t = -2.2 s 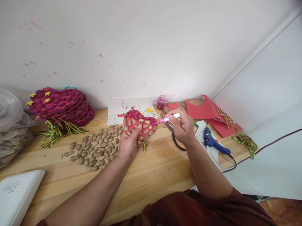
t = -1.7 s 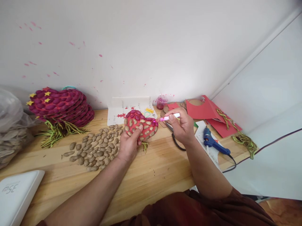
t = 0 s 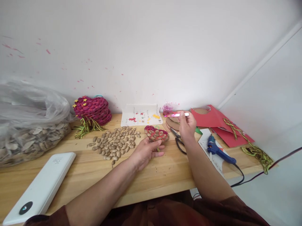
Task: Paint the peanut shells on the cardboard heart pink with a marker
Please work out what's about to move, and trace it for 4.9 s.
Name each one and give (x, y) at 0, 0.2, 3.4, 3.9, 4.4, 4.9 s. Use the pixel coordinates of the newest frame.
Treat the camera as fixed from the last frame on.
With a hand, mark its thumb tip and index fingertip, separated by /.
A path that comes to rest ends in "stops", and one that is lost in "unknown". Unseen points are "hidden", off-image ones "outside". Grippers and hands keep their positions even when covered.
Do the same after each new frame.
white marker with pink tip: (176, 115) (177, 114) (170, 119) stops
left hand: (165, 140)/(162, 137) (166, 151)/(158, 139) unknown
right hand: (182, 111)/(178, 114) (182, 111)/(178, 114) (173, 115)/(172, 118) (172, 115)/(172, 118) (175, 114)/(173, 117) (174, 112)/(172, 117)

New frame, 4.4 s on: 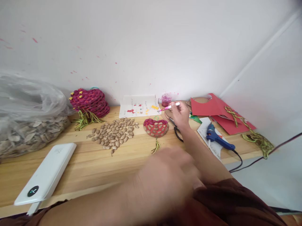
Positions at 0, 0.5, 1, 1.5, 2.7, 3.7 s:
red cardboard heart with peanut shells: (156, 127) (156, 127) (157, 127) (159, 130) (156, 125) (151, 119)
white marker with pink tip: (169, 107) (169, 107) (169, 107) (170, 107) (171, 104) (161, 118)
left hand: (192, 182)/(184, 185) (156, 141)/(154, 142) (152, 133)/(148, 135) (154, 138)/(155, 137) (154, 130)/(156, 136) (164, 127)/(162, 129)
right hand: (172, 102)/(171, 106) (172, 101)/(170, 106) (172, 100)/(170, 106) (173, 101)/(171, 107) (179, 97)/(177, 104) (165, 108)/(160, 115)

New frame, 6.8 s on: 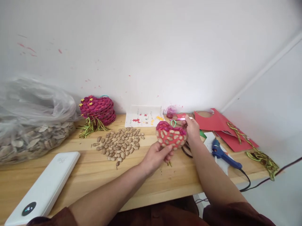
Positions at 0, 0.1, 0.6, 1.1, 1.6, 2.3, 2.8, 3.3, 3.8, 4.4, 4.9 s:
red cardboard heart with peanut shells: (171, 136) (167, 136) (162, 132) (159, 129) (154, 127) (151, 125) stops
white marker with pink tip: (181, 119) (182, 118) (173, 107) (174, 106) (184, 105) (173, 121) (170, 124) (173, 123) (174, 123) stops
left hand: (177, 145)/(171, 150) (171, 145)/(167, 151) (167, 141)/(164, 145) (164, 138)/(161, 142) (160, 135)/(157, 139) stops

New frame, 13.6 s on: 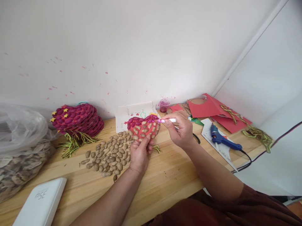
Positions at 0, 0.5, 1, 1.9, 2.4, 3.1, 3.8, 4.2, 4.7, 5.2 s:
white marker with pink tip: (165, 121) (163, 123) (164, 123) (164, 122) (164, 122) (166, 121) (165, 121) (166, 120) (179, 97) (164, 101)
right hand: (167, 120)/(164, 121) (163, 123)/(160, 124) (164, 122)/(161, 123) (165, 121)/(162, 122) (165, 121)/(162, 122) (167, 120)/(163, 121) (166, 120)/(164, 121) (168, 118)/(165, 120) (180, 95)/(177, 97) (163, 100)/(164, 103)

